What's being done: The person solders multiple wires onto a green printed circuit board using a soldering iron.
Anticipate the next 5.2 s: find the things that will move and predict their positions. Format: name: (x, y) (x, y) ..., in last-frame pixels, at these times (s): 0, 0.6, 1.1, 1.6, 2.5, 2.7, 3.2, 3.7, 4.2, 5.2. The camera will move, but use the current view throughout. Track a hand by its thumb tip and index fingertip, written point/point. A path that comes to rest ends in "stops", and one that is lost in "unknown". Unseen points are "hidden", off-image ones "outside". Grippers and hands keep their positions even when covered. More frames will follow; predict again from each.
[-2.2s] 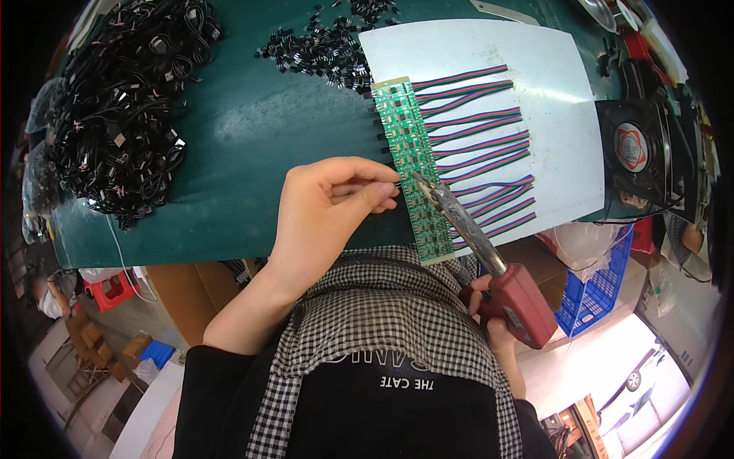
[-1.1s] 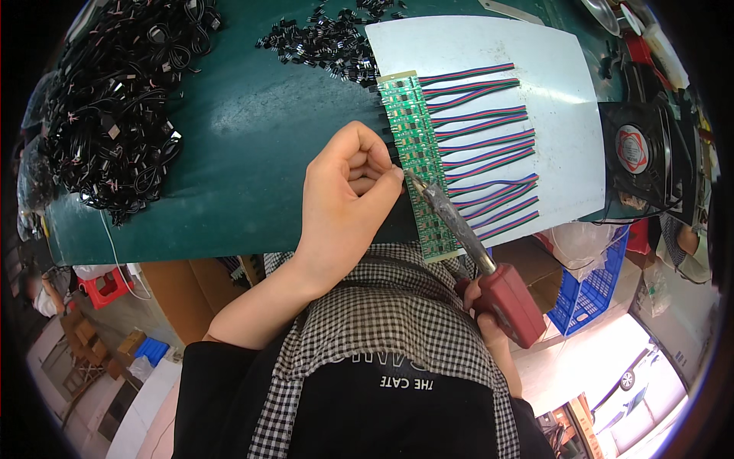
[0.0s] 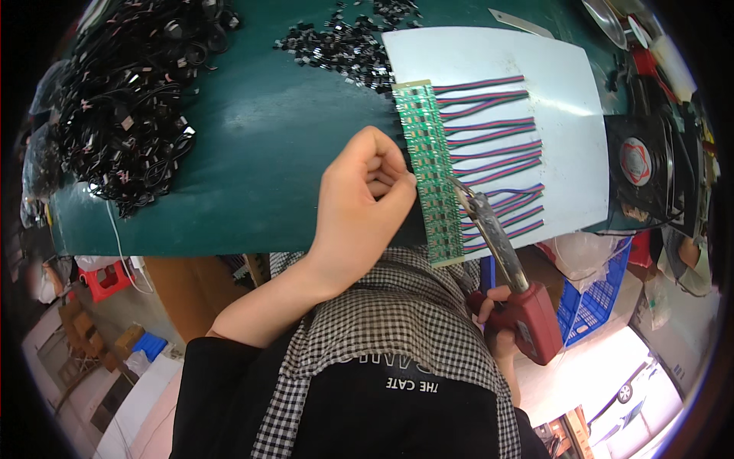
red soldering gun: (525, 298) (524, 294) (522, 299) (514, 292) (508, 292) (519, 297) (507, 291) (506, 288) (505, 293) (639, 305)
small black connector: hidden (339, 69) (402, 174) (430, 186) (427, 185) (426, 185) (426, 186) (424, 183) (418, 183) (404, 199)
left hand: (408, 176)/(398, 171) (329, 65)/(326, 58) (392, 171)/(387, 150) (428, 179)/(408, 154) unknown
right hand: (504, 341)/(490, 290) (504, 346)/(500, 289) (502, 342)/(494, 291) (490, 329)/(489, 287) (483, 324)/(484, 294) (486, 322)/(485, 300) (482, 328)/(486, 284) (476, 323)/(485, 281) (478, 329)/(480, 289) (628, 299)/(641, 294)

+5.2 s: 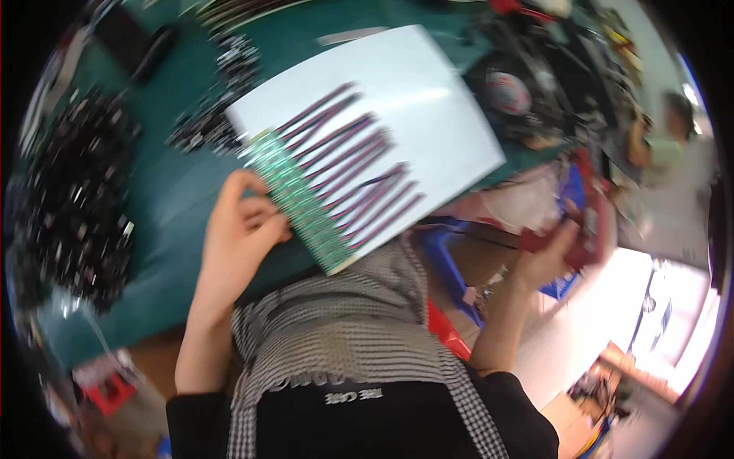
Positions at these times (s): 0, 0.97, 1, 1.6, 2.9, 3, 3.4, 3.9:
red soldering gun: (587, 218) (448, 278) (445, 277) (430, 273) (434, 275) (436, 274) (437, 272) (449, 274)
left hand: (280, 217)/(266, 194) (289, 214)/(293, 228) (293, 214)/(297, 226) (297, 218)/(294, 231) (296, 216)/(297, 230) (295, 218)/(294, 230) (286, 222)/(288, 220) (218, 148)/(217, 139)
right hand: (572, 218)/(586, 207) (429, 311)/(420, 286) (425, 312)/(417, 288) (412, 317)/(414, 273) (417, 312)/(412, 284) (419, 312)/(413, 284) (430, 320)/(418, 276) (445, 331)/(426, 279)

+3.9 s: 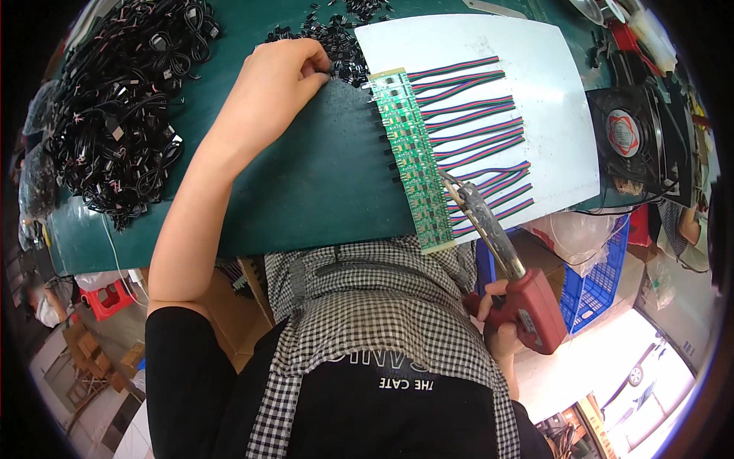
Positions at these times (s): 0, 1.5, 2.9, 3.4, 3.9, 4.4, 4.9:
red soldering gun: (523, 286) (509, 287) (500, 291) (512, 289) (524, 286) stops
small black connector: (329, 73) (401, 191) stops
small black connector: hidden hidden hidden hidden (338, 73) (322, 92) (323, 90)
left hand: (316, 74)/(316, 64) (396, 189)/(379, 173) (397, 187)/(378, 174) (395, 186)/(375, 174) (333, 85)/(327, 69) (312, 98)/(313, 82) (315, 98)/(315, 90)
right hand: (504, 342)/(496, 282) (495, 335)/(486, 282) (473, 328)/(480, 295) (501, 337)/(485, 288) (512, 348)/(498, 283) stops

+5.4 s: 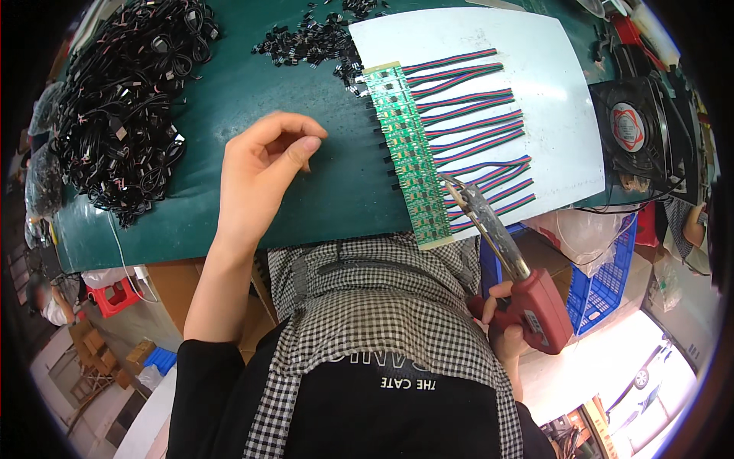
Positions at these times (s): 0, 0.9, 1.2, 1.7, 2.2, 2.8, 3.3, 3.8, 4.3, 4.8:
red soldering gun: (528, 286) (523, 290) (519, 291) (512, 293) (509, 292) (505, 291) (509, 296) (514, 295) (533, 290) (532, 292)
small black connector: (318, 139) (401, 200) stops
left hand: (312, 140)/(317, 130) (393, 197)/(384, 190) (398, 200)/(384, 197) stops
right hand: (515, 345)/(498, 282) (512, 341)/(497, 285) (509, 344)/(495, 286) (502, 343)/(486, 291) (494, 339)/(490, 283) (480, 337)/(488, 284) (478, 337)/(489, 289) (487, 330)/(492, 291) (520, 347)/(503, 287) (520, 348)/(498, 289)

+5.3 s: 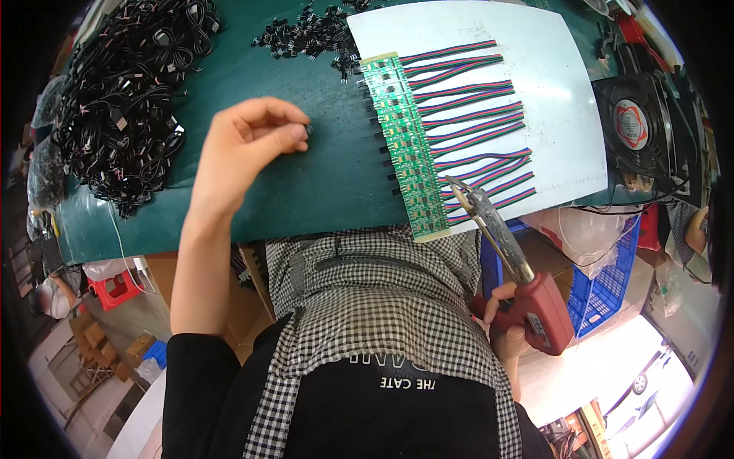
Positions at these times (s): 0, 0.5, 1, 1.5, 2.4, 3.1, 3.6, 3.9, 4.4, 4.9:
red soldering gun: (532, 289) (530, 291) (517, 296) (512, 297) (505, 295) (506, 298) (533, 297) (540, 290) (542, 289) (537, 294)
small black connector: (309, 130) (404, 215) (402, 206) stops
small black connector: hidden hidden hidden hidden hidden hidden hidden hidden (335, 74) (400, 221)
left hand: (298, 133)/(306, 123) (394, 210)/(381, 195) (395, 201)/(377, 177) stops
right hand: (519, 346)/(494, 286) (516, 349)/(497, 286) (504, 345)/(489, 295) (494, 344)/(486, 299) (480, 339)/(486, 291) (485, 343)/(493, 293) (525, 352)/(500, 294) (530, 347)/(506, 289) (531, 339)/(505, 291) (526, 350)/(509, 287)

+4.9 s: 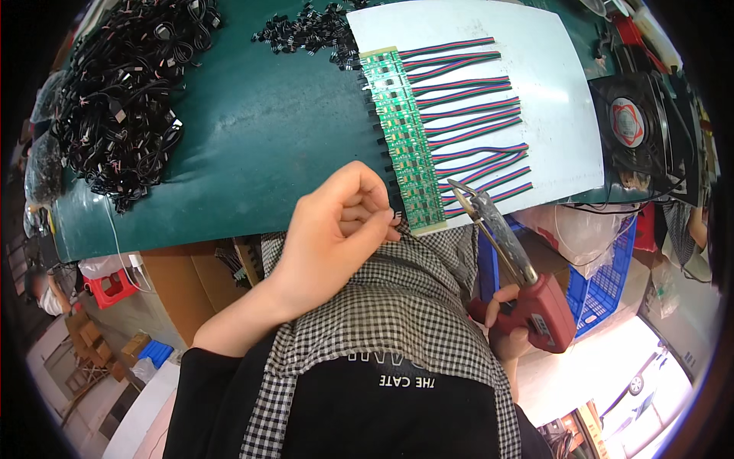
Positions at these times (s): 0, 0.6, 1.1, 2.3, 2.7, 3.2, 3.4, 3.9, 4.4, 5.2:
red soldering gun: (534, 290) (518, 301) (507, 298) (500, 297) (500, 295) (520, 300) (520, 299) (533, 291) (534, 290) (498, 307)
small black connector: hidden hidden hidden hidden hidden hidden hidden hidden (328, 84) (403, 227)
left hand: (386, 213)/(379, 205) (399, 205)/(380, 212) stops
right hand: (523, 347)/(506, 284) (509, 347)/(487, 293) (496, 345)/(483, 296) (482, 339)/(486, 296) (482, 342)/(487, 293) (507, 347)/(501, 292) (504, 346)/(504, 288) (519, 343)/(500, 287) (525, 342)/(504, 288) (471, 347)/(480, 301)

